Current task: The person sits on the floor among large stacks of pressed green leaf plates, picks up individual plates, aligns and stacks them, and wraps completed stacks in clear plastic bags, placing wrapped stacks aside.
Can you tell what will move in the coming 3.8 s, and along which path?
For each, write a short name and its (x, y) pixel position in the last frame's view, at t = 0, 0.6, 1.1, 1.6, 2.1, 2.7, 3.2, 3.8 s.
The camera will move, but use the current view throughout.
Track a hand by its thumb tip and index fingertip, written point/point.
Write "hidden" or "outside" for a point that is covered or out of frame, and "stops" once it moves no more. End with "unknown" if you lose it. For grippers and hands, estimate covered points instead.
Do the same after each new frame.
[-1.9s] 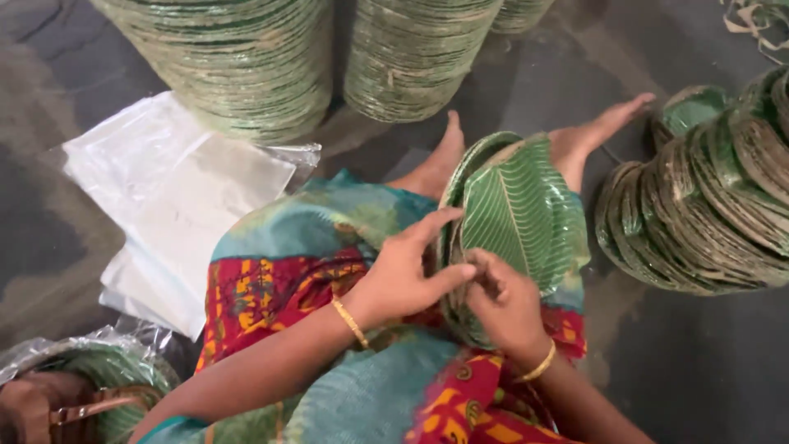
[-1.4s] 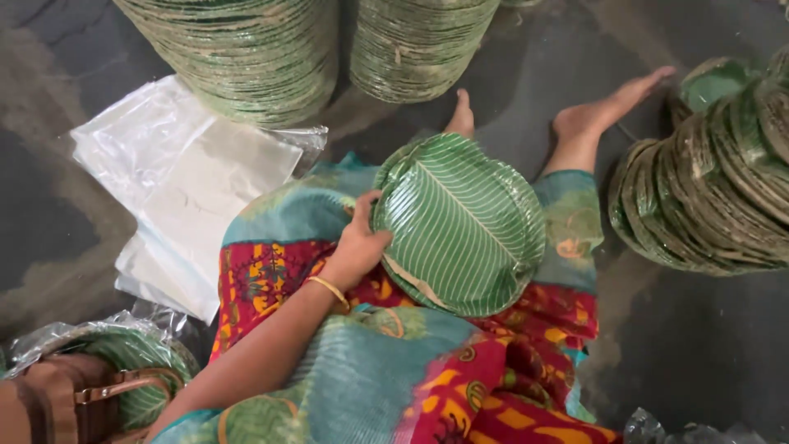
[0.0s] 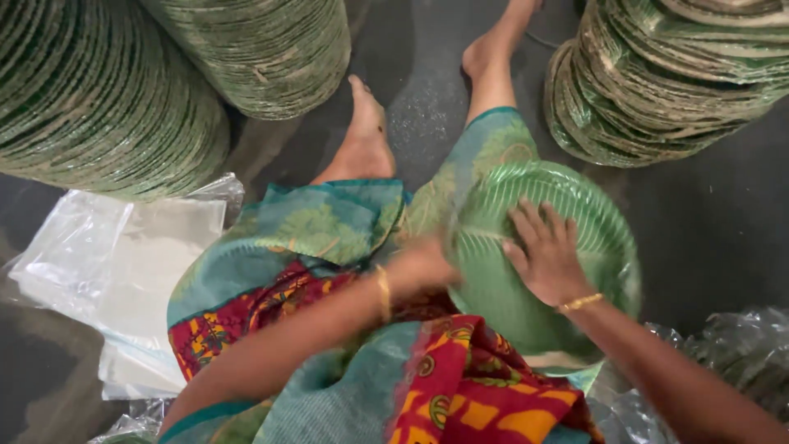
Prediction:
stack of green leaf plates: (542, 261) (562, 276) (551, 272) (559, 269) (558, 272) (551, 253) (433, 191) (385, 221)
left hand: (462, 275)/(453, 231) (485, 295)/(485, 273) (490, 228)/(481, 200) (460, 291)/(454, 262) (480, 242)/(465, 215) (457, 249)/(467, 214) (367, 235)/(354, 193) (346, 270)/(327, 236)
right hand: (498, 253)/(504, 213) (475, 271)/(483, 225) (485, 322)/(457, 276) (486, 281)/(486, 236) (474, 316)/(461, 268) (510, 272)/(519, 229) (499, 105)/(511, 60) outside

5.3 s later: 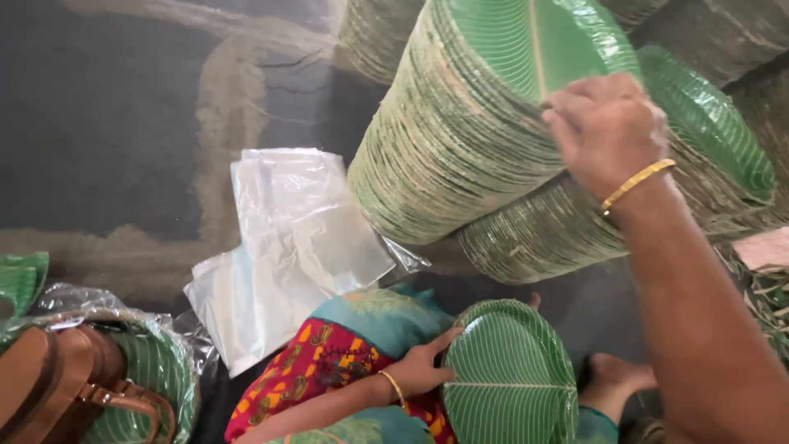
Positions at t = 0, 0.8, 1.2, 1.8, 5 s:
stack of green leaf plates: (509, 374) (484, 380) (563, 388) outside outside
light green leaf plate: (536, 43) (540, 372) (556, 373) outside hidden
clear plastic bag: (308, 228) (308, 228) (308, 228) (308, 228) (321, 214)
left hand: (452, 375)/(460, 328) (465, 373)/(473, 325) (478, 348)/(486, 326) outside/(570, 441) (348, 262)/(347, 261)
right hand: (553, 115)/(557, 107) (498, 422)/(500, 413) (499, 436)/(502, 398) outside/(604, 436) outside

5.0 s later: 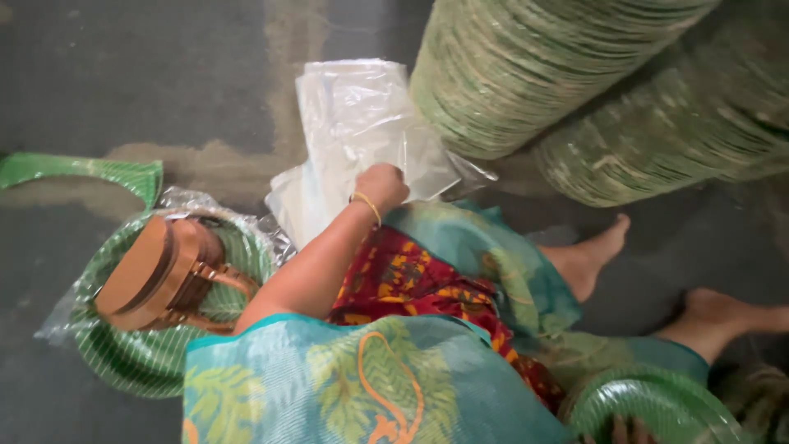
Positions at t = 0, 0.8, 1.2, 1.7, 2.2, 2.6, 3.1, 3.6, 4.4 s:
stack of green leaf plates: (647, 413) outside outside outside outside outside outside (596, 340) outside
clear plastic bag: (370, 136) (534, 281) (537, 268) (567, 251) (572, 288) (672, 238) (704, 360) (626, 361) outside
left hand: (399, 187)/(397, 186) (528, 332)/(516, 317) (542, 315)/(521, 301) (528, 195)/(524, 199) (631, 283)/(656, 260) (559, 188)/(574, 171) (540, 364)/(570, 370) (492, 249)/(523, 229) (602, 204)/(605, 200)
right hand: (623, 438)/(637, 413) (592, 330)/(598, 326) (559, 320)/(563, 310) (524, 326)/(530, 327) (616, 244)/(624, 233) (727, 323)/(753, 332) outside/(752, 435) outside outside

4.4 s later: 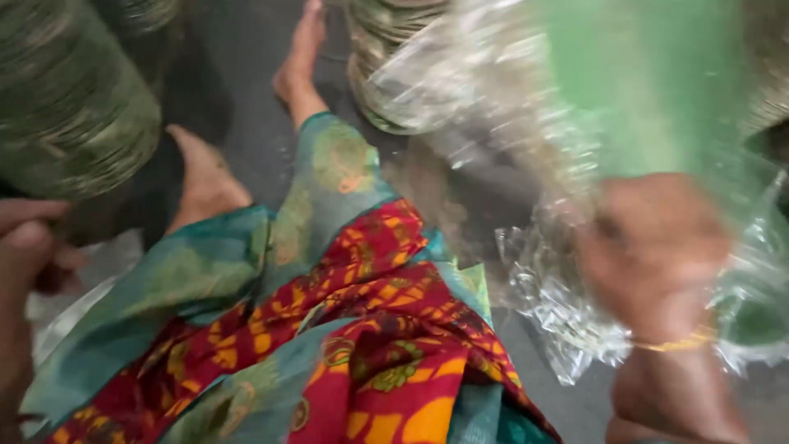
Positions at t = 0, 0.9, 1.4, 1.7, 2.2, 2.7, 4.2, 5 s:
light green leaf plates: hidden outside outside outside (201, 253) (252, 247) (199, 267) (247, 264)
striped green leaf plates: hidden hidden hidden hidden hidden hidden (247, 175) (252, 257)
left hand: (40, 229)/(51, 214) (200, 314)/(218, 304) (229, 325)/(245, 309) (203, 333)/(207, 308) (211, 268)/(170, 227) (203, 256)/(155, 223) (193, 292)/(131, 264) (207, 313)/(184, 282)
right hand: (577, 209)/(601, 213) (90, 186)/(69, 160) outside outside (234, 240)/(223, 245) (284, 219)/(277, 214) (291, 251)/(262, 243) (306, 255)/(285, 222)

